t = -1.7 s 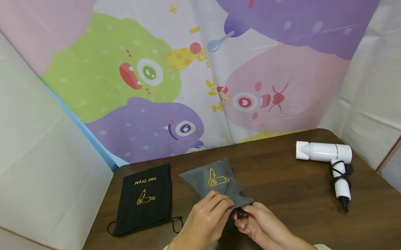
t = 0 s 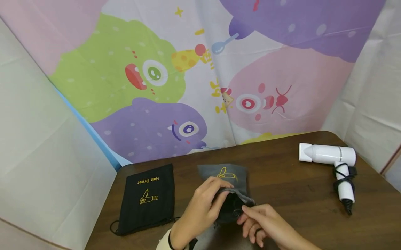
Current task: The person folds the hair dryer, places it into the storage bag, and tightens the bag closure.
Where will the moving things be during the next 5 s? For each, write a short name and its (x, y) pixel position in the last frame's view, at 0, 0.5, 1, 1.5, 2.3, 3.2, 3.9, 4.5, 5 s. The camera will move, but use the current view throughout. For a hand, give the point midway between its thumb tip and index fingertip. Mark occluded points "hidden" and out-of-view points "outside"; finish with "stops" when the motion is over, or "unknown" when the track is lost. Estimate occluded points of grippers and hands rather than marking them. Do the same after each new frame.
gray drawstring hair dryer bag: (227, 186) (232, 192) (230, 204) (231, 206) (232, 200) (235, 201) (231, 193) (228, 200) (235, 204)
left hand: (228, 186) (234, 199) (218, 227) (201, 231) (197, 223) (194, 227) (167, 224) (170, 227) (175, 214)
right hand: (237, 210) (246, 212) (251, 223) (260, 234) (264, 220) (281, 209) (302, 204) (299, 214) (313, 200)

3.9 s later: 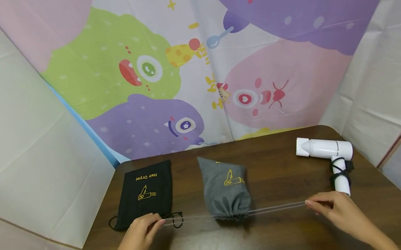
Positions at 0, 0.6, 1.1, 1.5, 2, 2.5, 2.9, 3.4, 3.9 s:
gray drawstring hair dryer bag: (226, 189) (224, 196) (230, 197) stops
white folding hair dryer with black cord: (334, 156) (334, 156) (334, 156) (334, 156) (334, 156) (334, 158) (330, 161) (327, 163) (323, 165)
left hand: (164, 220) (167, 223) (172, 210) (182, 199) (205, 187) (244, 174) (262, 165) (272, 161) (281, 155)
right hand: (298, 199) (295, 209) (309, 195) (338, 176) (335, 179) (335, 186) stops

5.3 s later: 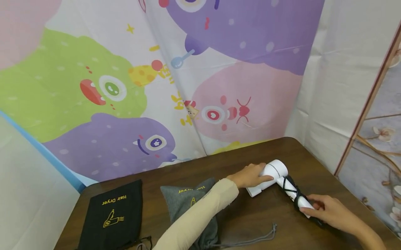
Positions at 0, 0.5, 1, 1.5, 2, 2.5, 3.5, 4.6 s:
white folding hair dryer with black cord: (277, 180) (276, 176) (274, 163) (263, 166) (243, 175) (228, 187) (197, 219) (210, 215)
left hand: (265, 172) (263, 166) (260, 153) (248, 156) (228, 167) (211, 176) (183, 205) (190, 201)
right hand: (296, 200) (294, 193) (296, 182) (281, 187) (269, 193) (259, 197) (238, 213) (242, 209)

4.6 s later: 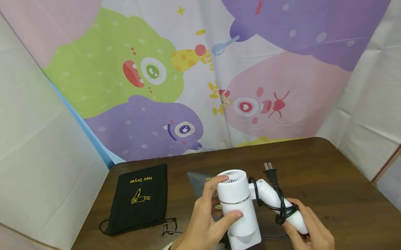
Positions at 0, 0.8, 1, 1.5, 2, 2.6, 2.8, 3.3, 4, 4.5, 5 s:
left hand: (229, 190) (230, 193) (231, 194) (231, 193) (231, 192) (231, 190) (233, 190) (235, 190) (235, 190) (230, 186) (210, 198)
right hand: (277, 204) (272, 206) (272, 207) (273, 206) (274, 207) (273, 209) (273, 209) stops

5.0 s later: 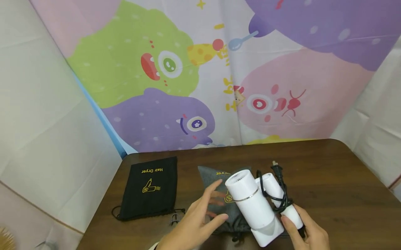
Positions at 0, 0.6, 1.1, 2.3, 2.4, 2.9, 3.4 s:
white folding hair dryer with black cord: (262, 206) (262, 208) (261, 208) (260, 209) (259, 210) (262, 209) (271, 213)
black drawstring hair dryer bag: (150, 187) (150, 187) (150, 187) (161, 187) (163, 186) (176, 168) (208, 156)
left hand: (221, 191) (171, 198) (147, 209) (149, 176) (150, 171) (161, 149) (193, 134)
right hand: (280, 206) (279, 207) (278, 207) (278, 208) (277, 208) (279, 207) (294, 210)

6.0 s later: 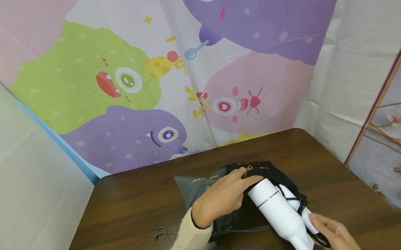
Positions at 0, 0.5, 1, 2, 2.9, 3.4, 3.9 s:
white folding hair dryer with black cord: (282, 211) (282, 213) (280, 213) (272, 212) (274, 213) (273, 220) (274, 217)
black drawstring hair dryer bag: (263, 176) (262, 176) (263, 179) (261, 182) (256, 182) stops
left hand: (248, 180) (251, 182) (250, 179) (253, 179) (255, 189) (263, 192) (264, 196)
right hand: (300, 211) (299, 210) (296, 209) (289, 212) (290, 208) (283, 209) (285, 208)

